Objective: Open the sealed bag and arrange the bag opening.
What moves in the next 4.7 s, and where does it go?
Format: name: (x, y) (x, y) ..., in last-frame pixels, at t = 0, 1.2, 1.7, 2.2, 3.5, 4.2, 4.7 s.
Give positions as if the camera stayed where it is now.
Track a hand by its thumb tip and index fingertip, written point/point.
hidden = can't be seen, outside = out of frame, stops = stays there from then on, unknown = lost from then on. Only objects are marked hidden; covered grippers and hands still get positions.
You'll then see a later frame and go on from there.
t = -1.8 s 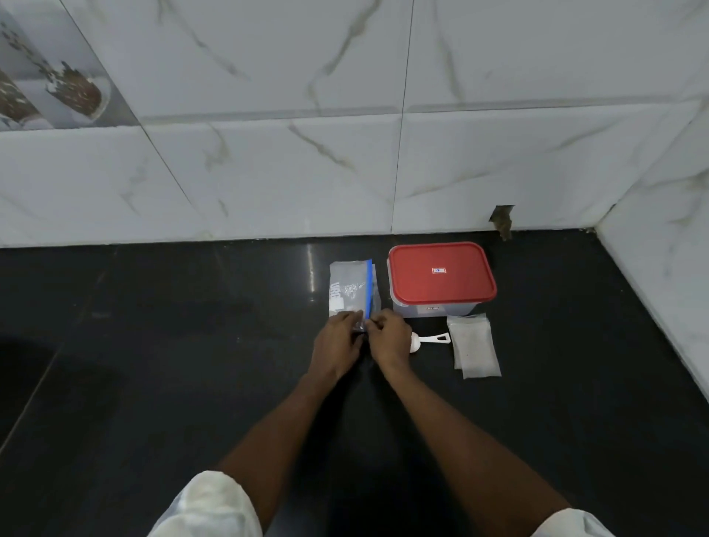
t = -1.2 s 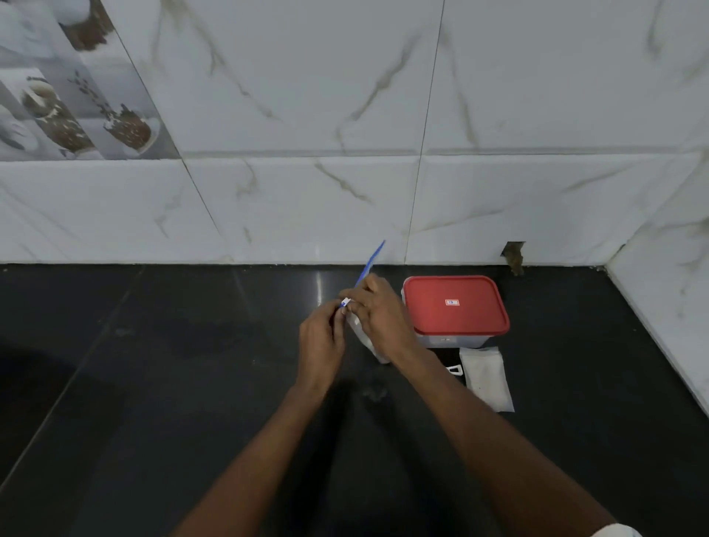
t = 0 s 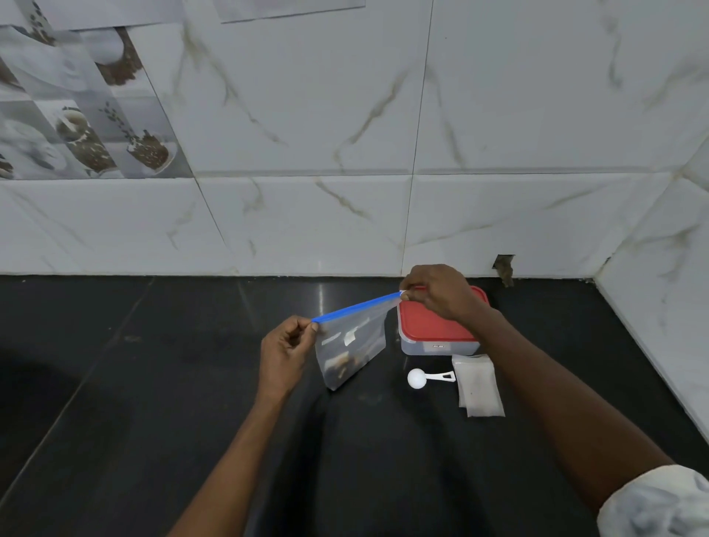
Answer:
clear zip bag with blue seal: (351, 341) (359, 342) (368, 346) (370, 346) (368, 350) (356, 358) (366, 353)
left hand: (312, 324)/(318, 335) (335, 320)/(339, 289) (365, 304)/(373, 261) (353, 351)/(338, 354) (354, 328)/(361, 335) (330, 338)/(337, 337) (347, 352)/(352, 339)
right hand: (403, 292)/(401, 288) (399, 331)/(396, 334) (398, 322)/(391, 318) (411, 316)/(404, 309) (382, 337)/(378, 338) (383, 343)/(370, 345) (385, 342)/(379, 332)

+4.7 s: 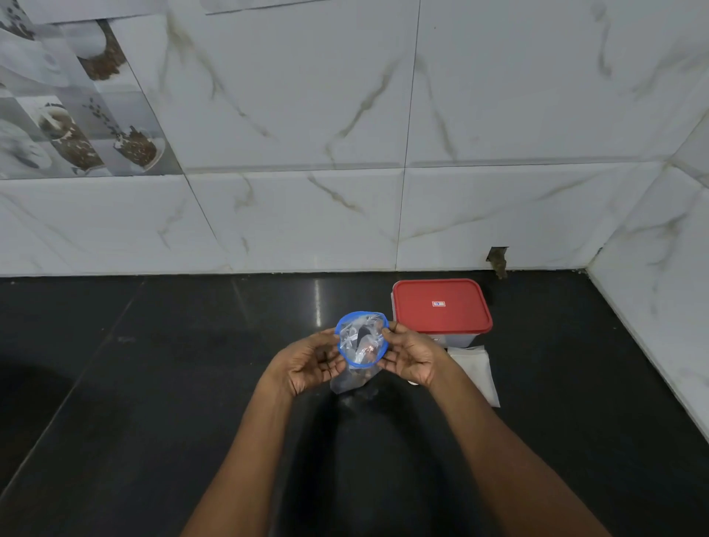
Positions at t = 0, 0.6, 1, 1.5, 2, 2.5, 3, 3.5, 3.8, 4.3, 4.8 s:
clear zip bag with blue seal: (361, 348) (357, 351) (355, 355) (359, 360) (366, 362) (360, 370) (366, 366) (361, 367) (361, 373) (361, 372) (358, 380)
left hand: (342, 347)/(346, 334) (332, 345)/(338, 340) (320, 328)/(339, 335) (339, 334)/(345, 337) (339, 353)/(348, 343) (323, 350)/(319, 351) (339, 360)/(335, 351) (333, 360)/(338, 359) (327, 365)/(332, 358) (333, 367)/(338, 355) (345, 376)/(347, 369)
right hand: (380, 336)/(374, 327) (382, 344)/(372, 341) (379, 325)/(369, 339) (381, 343)/(376, 343) (394, 342)/(396, 342) (402, 350)/(401, 334) (383, 354)/(395, 349) (386, 353)/(382, 356) (386, 361)/(381, 357) (381, 354)/(362, 358) (385, 356)/(375, 356)

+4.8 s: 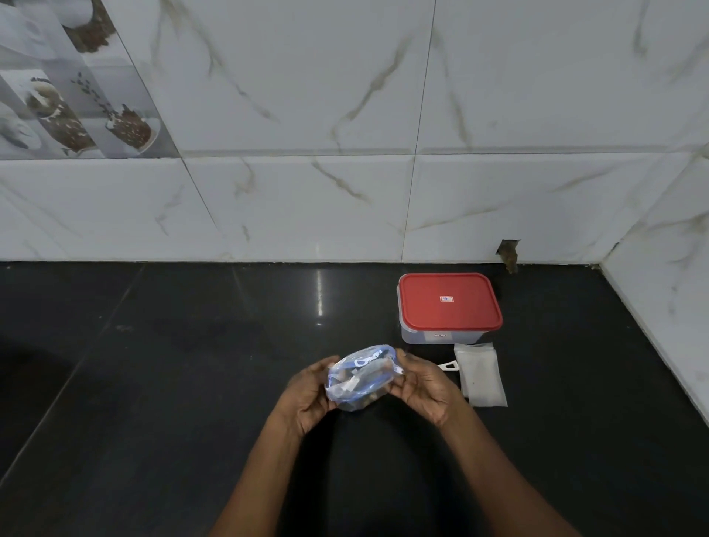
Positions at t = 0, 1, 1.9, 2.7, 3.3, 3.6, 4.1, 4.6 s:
clear zip bag with blue seal: (362, 378) (366, 383) (374, 382) (360, 378) (366, 382) (361, 388) stops
left hand: (348, 373)/(351, 365) (353, 370)/(349, 355) (335, 388)/(340, 360) (328, 370)/(330, 370) (343, 385)/(355, 385) (340, 382)/(354, 381) (351, 400)/(348, 375) (343, 380)/(342, 369)
right hand: (391, 354)/(379, 352) (370, 365)/(373, 373) (405, 372)/(412, 354) (392, 369)/(390, 369) (388, 370)/(385, 369) (382, 382)/(373, 383) (361, 384)/(362, 389) (382, 374)/(373, 386)

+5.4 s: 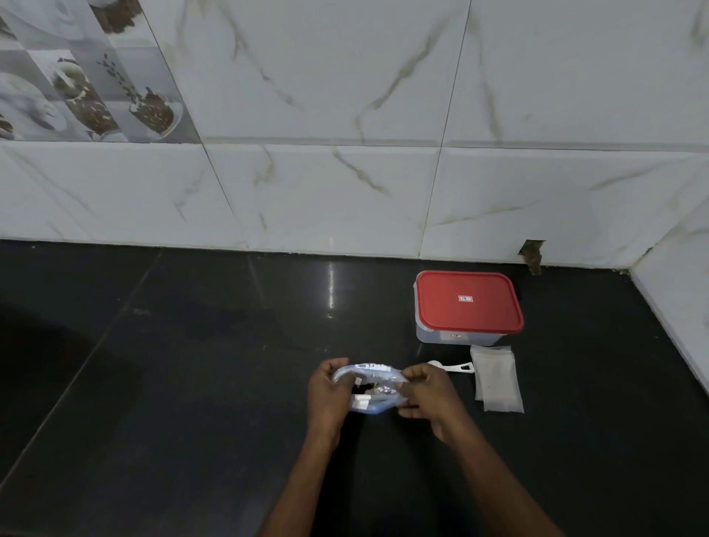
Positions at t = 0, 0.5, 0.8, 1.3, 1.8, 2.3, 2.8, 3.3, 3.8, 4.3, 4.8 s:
clear zip bag with blue seal: (373, 389) (384, 387) (380, 394) (378, 386) (374, 378) (375, 380) (374, 378) (372, 379) (372, 378) (361, 373) (360, 372)
left hand: (352, 379)/(347, 361) (353, 392)/(361, 350) (341, 375)/(347, 370) (359, 381)/(361, 381) (356, 379)/(348, 365) (354, 379)/(363, 370) (349, 372)/(341, 367) (345, 369)/(343, 367) (365, 373)/(338, 341) (359, 382)/(331, 351) (341, 369)/(338, 370)
right hand: (397, 384)/(402, 375) (417, 367)/(422, 362) (402, 392)/(402, 360) (393, 379)/(398, 374) (395, 380)/(389, 358) (396, 381)/(388, 363) (395, 378)/(400, 364) (395, 359)/(398, 364) (393, 366)/(396, 354) (368, 386)/(367, 351) (466, 369)/(456, 356)

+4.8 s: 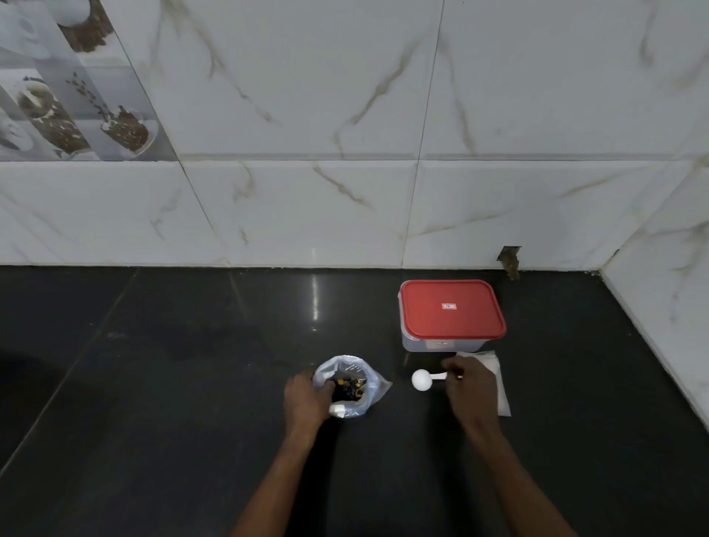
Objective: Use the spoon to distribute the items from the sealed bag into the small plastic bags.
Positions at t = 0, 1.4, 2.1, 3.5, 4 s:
white plastic measuring spoon: (431, 379) (431, 379) hidden (357, 386) (359, 376)
small clear plastic bag: (493, 378) (408, 395) (406, 396) (310, 403) (318, 403)
left hand: (331, 384)/(327, 385) (401, 392)/(407, 385) (411, 421)/(406, 355) (325, 409)/(307, 377) (332, 405)/(318, 377)
right hand: (454, 376)/(444, 364) (411, 395)/(408, 389) (427, 388)/(420, 389) (369, 403)/(360, 381) (365, 418)/(364, 406)

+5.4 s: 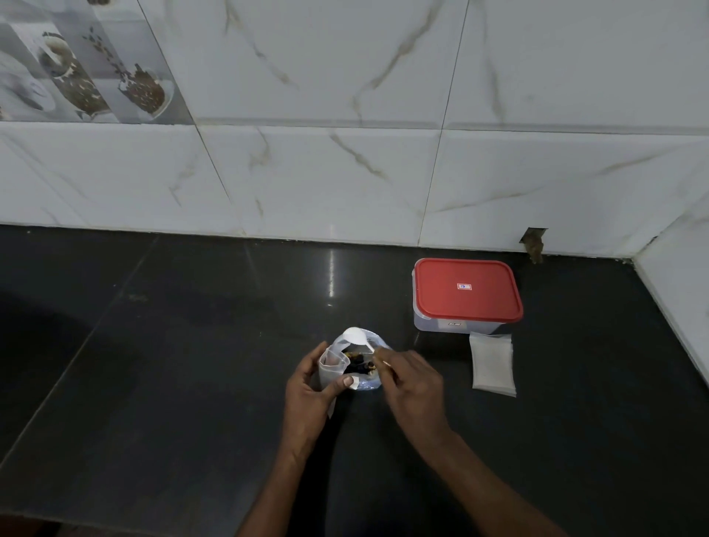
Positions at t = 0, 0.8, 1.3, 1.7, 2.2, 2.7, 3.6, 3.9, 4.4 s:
white plastic measuring spoon: (362, 341) (360, 352) (366, 344) (339, 362) (364, 349) (355, 356) (362, 336) (342, 353) (372, 331)
small clear plastic bag: (332, 373) (328, 375) (331, 376) (330, 378) (314, 379) (319, 372) (331, 364) stops
left hand: (350, 382)/(329, 346) (343, 382)/(326, 353) (348, 386)/(329, 351) (348, 385)/(328, 351) (330, 380)/(312, 356) (335, 375)/(318, 348) (349, 376)/(327, 340) stops
right hand: (384, 359)/(379, 351) (369, 357)/(363, 355) (386, 350)/(383, 346) (358, 379)/(353, 373) (370, 386)/(370, 377) (361, 363)/(357, 363) (383, 338)/(380, 335) (362, 367)/(354, 364) (388, 345)/(387, 336)

